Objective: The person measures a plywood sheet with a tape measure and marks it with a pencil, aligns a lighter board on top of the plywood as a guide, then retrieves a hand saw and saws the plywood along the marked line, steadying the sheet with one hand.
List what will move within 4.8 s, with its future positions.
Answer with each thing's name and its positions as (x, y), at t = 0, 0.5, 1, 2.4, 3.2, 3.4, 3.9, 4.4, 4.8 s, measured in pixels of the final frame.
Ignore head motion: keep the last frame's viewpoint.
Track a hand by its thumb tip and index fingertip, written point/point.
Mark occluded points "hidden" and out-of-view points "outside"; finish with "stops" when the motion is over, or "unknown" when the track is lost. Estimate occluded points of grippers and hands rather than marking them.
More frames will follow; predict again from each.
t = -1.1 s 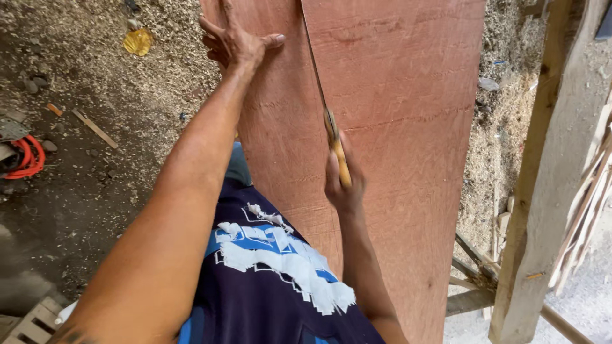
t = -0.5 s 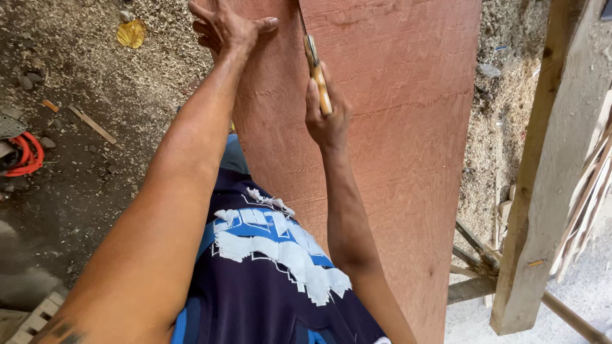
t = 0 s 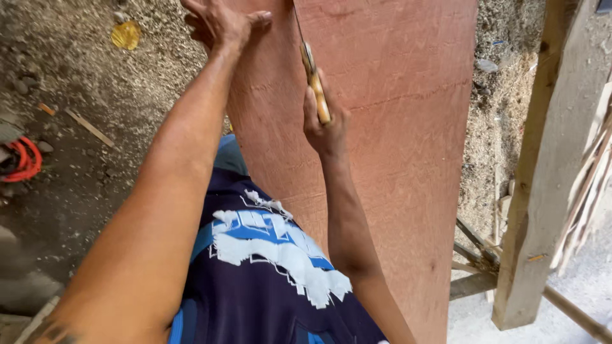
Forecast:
hand saw with wooden handle: (305, 50) (308, 44) (311, 38) (322, 106) (314, 59) (322, 104) (325, 116) (326, 123) (327, 130)
left hand: outside outside outside (274, 14)/outside (270, 2)/outside (275, 19)/outside (261, 4)/outside (263, 8)/outside (266, 13)/outside
right hand: (312, 96)/(321, 74) (313, 93)/(321, 72) (317, 91)/(325, 70) (330, 151)/(338, 126) (320, 108)/(328, 85) (330, 146)/(338, 123) (331, 158)/(339, 136) (333, 166)/(341, 145) (333, 175)/(342, 152)

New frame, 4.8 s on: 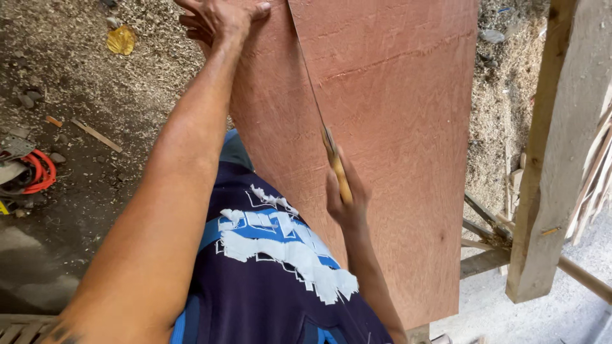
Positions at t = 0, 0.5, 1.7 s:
hand saw with wooden handle: (324, 125) (313, 84) (333, 162)
left hand: (254, 7)/outside (266, 51)/(194, 8) (277, 76)/(213, 40)
right hand: (333, 169)/(340, 146) (319, 125)/(327, 104) (342, 202)/(348, 183)

